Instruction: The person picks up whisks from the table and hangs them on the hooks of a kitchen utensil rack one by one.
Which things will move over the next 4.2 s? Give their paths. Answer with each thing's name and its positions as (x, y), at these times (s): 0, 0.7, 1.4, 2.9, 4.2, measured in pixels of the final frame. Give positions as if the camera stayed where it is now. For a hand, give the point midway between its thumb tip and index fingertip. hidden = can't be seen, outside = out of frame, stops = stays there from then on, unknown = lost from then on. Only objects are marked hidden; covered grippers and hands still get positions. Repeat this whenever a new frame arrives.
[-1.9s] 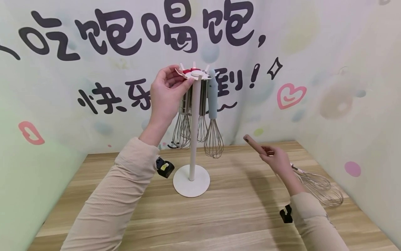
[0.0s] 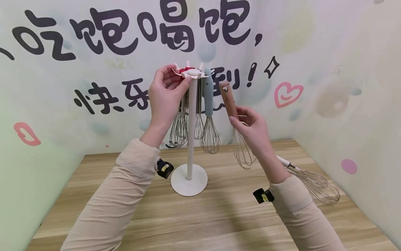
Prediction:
whisk with brown wooden handle: (234, 119) (230, 112) (224, 112) (218, 111) (212, 112)
right hand: (231, 113) (228, 105) (222, 103) (215, 100) (216, 110)

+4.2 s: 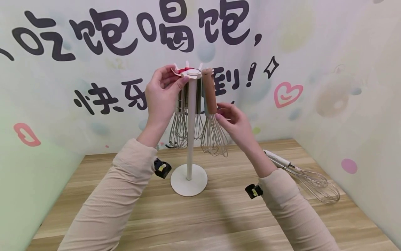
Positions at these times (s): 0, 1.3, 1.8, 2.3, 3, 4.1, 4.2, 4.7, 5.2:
large stainless steel whisk: (288, 171) (288, 171) (288, 171) (288, 171) (284, 170) (282, 172) (282, 172) (278, 173) (277, 175)
right hand: (216, 110) (266, 134) (276, 149) (283, 161) (286, 167) (281, 170) (280, 171) (276, 172) (275, 172)

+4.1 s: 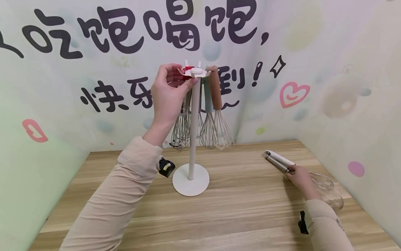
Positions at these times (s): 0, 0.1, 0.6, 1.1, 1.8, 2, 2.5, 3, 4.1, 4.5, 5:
large stainless steel whisk: (289, 173) (288, 173) (285, 174) (285, 175) (282, 168) (280, 165) (276, 156) (270, 142) (255, 123) (251, 120) (241, 119)
right hand: (286, 171) (285, 172) (281, 173) (280, 173) (277, 165) (275, 162) (272, 152) (266, 137) (251, 118) (247, 115) (237, 115)

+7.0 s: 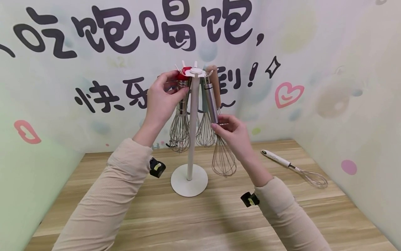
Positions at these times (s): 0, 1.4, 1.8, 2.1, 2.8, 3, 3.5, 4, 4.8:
large stainless steel whisk: (216, 123) (203, 121) stops
right hand: (213, 122) (208, 125) (220, 121) (235, 119) (265, 134) (273, 139) (282, 154) (286, 161) (286, 164)

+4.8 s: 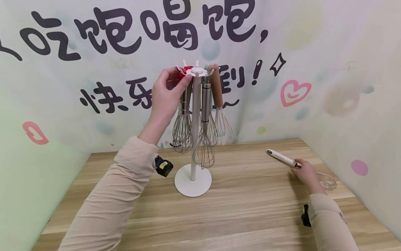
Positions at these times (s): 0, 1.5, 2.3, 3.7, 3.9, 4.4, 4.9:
whisk with white handle: (297, 165) (290, 169) (287, 164) (266, 131) (263, 128) (253, 124) (233, 123)
right hand: (293, 164) (285, 167) (283, 161) (261, 125) (258, 123) (250, 118) (231, 118)

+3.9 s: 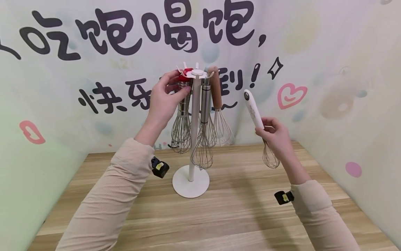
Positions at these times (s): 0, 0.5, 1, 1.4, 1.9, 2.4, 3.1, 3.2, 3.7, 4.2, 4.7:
whisk with white handle: (261, 130) (253, 125) (235, 123) (219, 123) (212, 124) (209, 125) (202, 124) (202, 125) (195, 125) stops
left hand: (185, 79) (184, 80) (185, 81) (184, 81) (185, 82) (184, 83) (184, 83) (184, 83) (183, 89) (182, 93) (175, 94)
right hand: (256, 125) (248, 119) (230, 119) (215, 120) (209, 121) (206, 120) (200, 121) (200, 121) (200, 122) (210, 110) (219, 95)

